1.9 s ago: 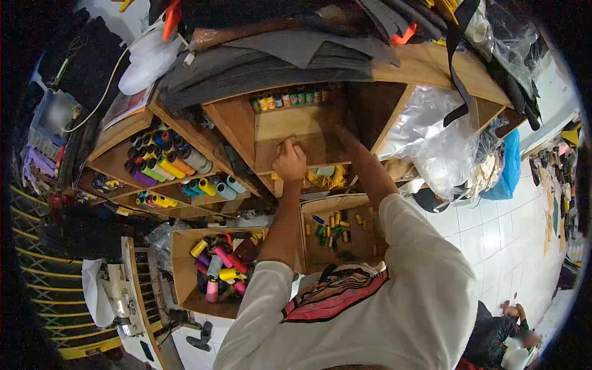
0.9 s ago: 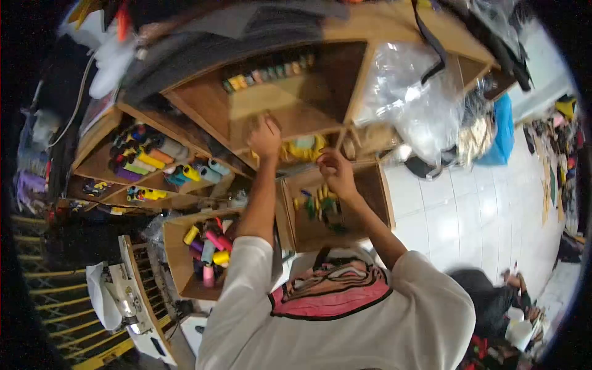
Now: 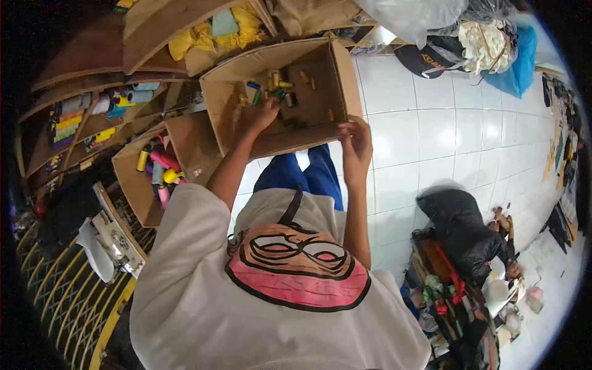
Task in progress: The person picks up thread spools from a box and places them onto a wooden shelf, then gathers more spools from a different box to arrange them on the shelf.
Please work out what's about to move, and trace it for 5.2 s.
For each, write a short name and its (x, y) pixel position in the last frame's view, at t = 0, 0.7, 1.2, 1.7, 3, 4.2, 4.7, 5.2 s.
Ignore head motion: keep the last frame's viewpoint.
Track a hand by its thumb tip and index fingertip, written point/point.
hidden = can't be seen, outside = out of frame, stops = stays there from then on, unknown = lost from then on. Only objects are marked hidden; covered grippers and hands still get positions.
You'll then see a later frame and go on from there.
dark green thread spool: hidden hidden hidden hidden (267, 75) (174, 11) hidden hidden
left hand: (279, 107)/(276, 99) (288, 98)/(277, 88) (271, 82)/(272, 80) (294, 97)/(290, 91) (258, 76)/(257, 85) (145, 24)/(144, 16) (150, 22)/(136, 27) (147, 22)/(136, 26)
right hand: (344, 129)/(349, 117) (345, 141)/(345, 133) (339, 135)/(339, 127) (341, 130)/(340, 124) (297, 85)/(291, 65) (164, 26)/(183, 10) outside outside

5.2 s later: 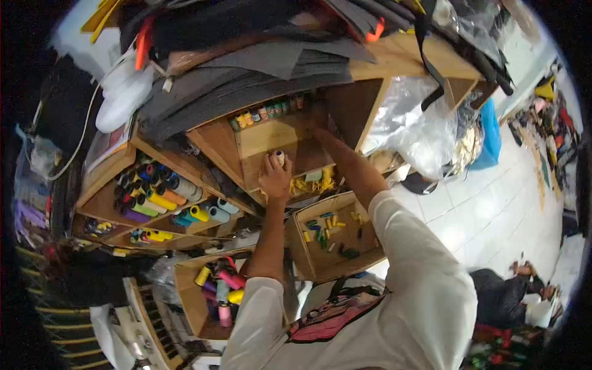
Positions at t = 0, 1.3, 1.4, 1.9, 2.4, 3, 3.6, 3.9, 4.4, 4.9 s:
white thread spool: (280, 158) (310, 96) stops
left hand: (284, 154)/(272, 153) (284, 156)/(275, 156) (283, 157)/(275, 156) (282, 159)/(276, 156) (281, 159)/(275, 159) (282, 159)/(277, 162) (290, 170)/(282, 165) (328, 209)/(324, 203) (334, 237)/(326, 226) (344, 227)/(342, 222)
right hand: (305, 107)/(308, 107) (307, 100)/(310, 87) (307, 98)/(310, 86) (307, 100)/(310, 90) (308, 101)/(311, 93) (371, 228)/(371, 221) (400, 236)/(398, 231) (405, 239)/(403, 235) (414, 254)/(411, 252) (415, 250)/(412, 249)

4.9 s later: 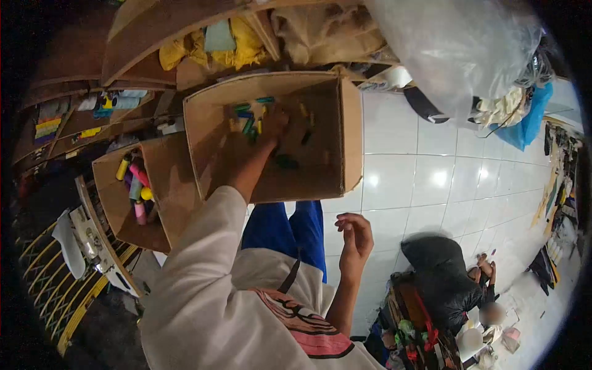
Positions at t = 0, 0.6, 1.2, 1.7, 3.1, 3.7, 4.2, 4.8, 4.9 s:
yellow thread spool: hidden hidden hidden hidden (170, 153) (86, 62) outside (113, 7) (113, 7)
yellow thread spool: hidden hidden hidden hidden (143, 165) (102, 35) (104, 38) (111, 34) (99, 37)
left hand: (285, 123)/(287, 116) (302, 111)/(305, 104) (302, 127)/(301, 123) (294, 136)/(283, 131) (129, 158)/(150, 143) (101, 35)/(100, 33) (112, 35)/(100, 41) (111, 34)/(109, 35) (98, 37)/(96, 42)
right hand: (347, 223)/(346, 217) (354, 222)/(350, 217) (347, 216)/(344, 208) (336, 216)/(333, 202) (172, 174)/(187, 146) (78, 81)/(100, 52) (109, 13)/(122, 6) (123, 4)/outside (121, 18)/(122, 10)

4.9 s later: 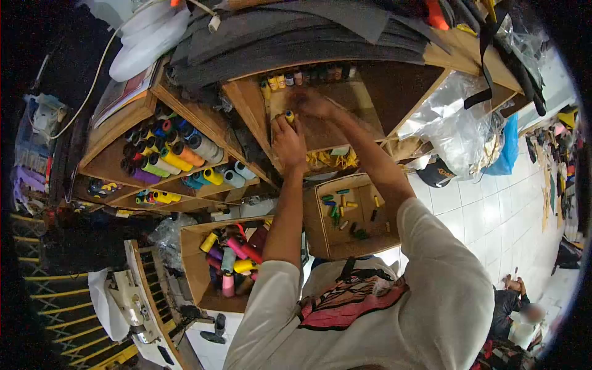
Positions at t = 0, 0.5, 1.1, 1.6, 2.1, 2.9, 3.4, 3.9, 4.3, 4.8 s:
yellow thread spool: (290, 117) (287, 102) (274, 84) stops
left hand: (295, 118)/(281, 118) (295, 114)/(273, 107) (289, 119)/(280, 112) (292, 120)/(281, 114) (294, 124)/(291, 119) (351, 246)/(351, 242) (360, 235)/(360, 229) (362, 233)/(361, 227) (348, 211)/(340, 210) (365, 205)/(350, 208)
right hand: (295, 110)/(289, 101) (292, 111)/(289, 102) (279, 95)/(282, 93) (285, 100)/(289, 100) (364, 177)/(362, 167) (413, 241)/(411, 236) (407, 243)/(404, 240) (406, 237)/(404, 234) (410, 233)/(408, 231) (419, 220)/(416, 217)

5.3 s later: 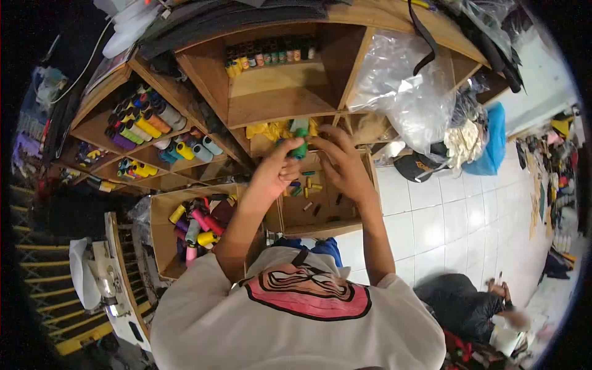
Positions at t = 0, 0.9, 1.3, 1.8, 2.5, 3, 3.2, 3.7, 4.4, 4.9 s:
green thread spool: (302, 136) (263, 58) (246, 62) (245, 66) stops
green thread spool: (299, 151) (245, 96) (246, 97) (247, 101) (242, 94) (251, 77) (253, 67) stops
left hand: (298, 139)/(295, 148) (255, 90)/(247, 96) (249, 89)/(244, 92) (249, 92)/(243, 96) (248, 91)/(237, 92) (243, 89)/(237, 88) (249, 92)/(238, 90) (250, 97)/(238, 79) (252, 89)/(236, 77) (250, 88)/(236, 77)
right hand: (324, 158)/(315, 137) (267, 68)/(274, 60) (246, 70)/(250, 67) (246, 75)/(255, 68) (253, 105)/(251, 92) (252, 86)/(258, 85) (250, 79)/(259, 77) (249, 69)/(258, 66) (253, 74)/(257, 69) (255, 74)/(260, 71)

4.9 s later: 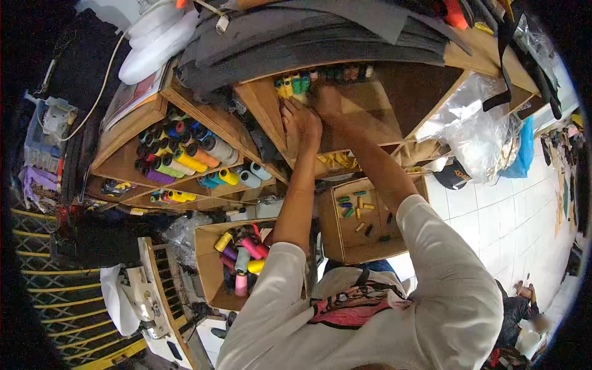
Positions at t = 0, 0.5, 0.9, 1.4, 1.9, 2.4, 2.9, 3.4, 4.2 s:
beige thread spool: (360, 227) (360, 227) (360, 227) (360, 227) (360, 227) (360, 227) (360, 227) (371, 225) (407, 215)
left hand: (306, 111)/(289, 99) (309, 108)/(287, 100) (312, 112)/(305, 123) (328, 124)/(308, 116) (377, 212)/(371, 194) (366, 245)/(360, 241) (370, 230)/(363, 227) (376, 224)/(371, 223) (414, 220)/(408, 215)
right hand: (310, 95)/(314, 91) (317, 100)/(319, 101) (358, 162)/(358, 163) (412, 222)/(407, 218) (429, 216)/(424, 213) (445, 233)/(440, 230) (445, 238)/(441, 235) (443, 238)/(441, 235) (438, 226)/(434, 218)

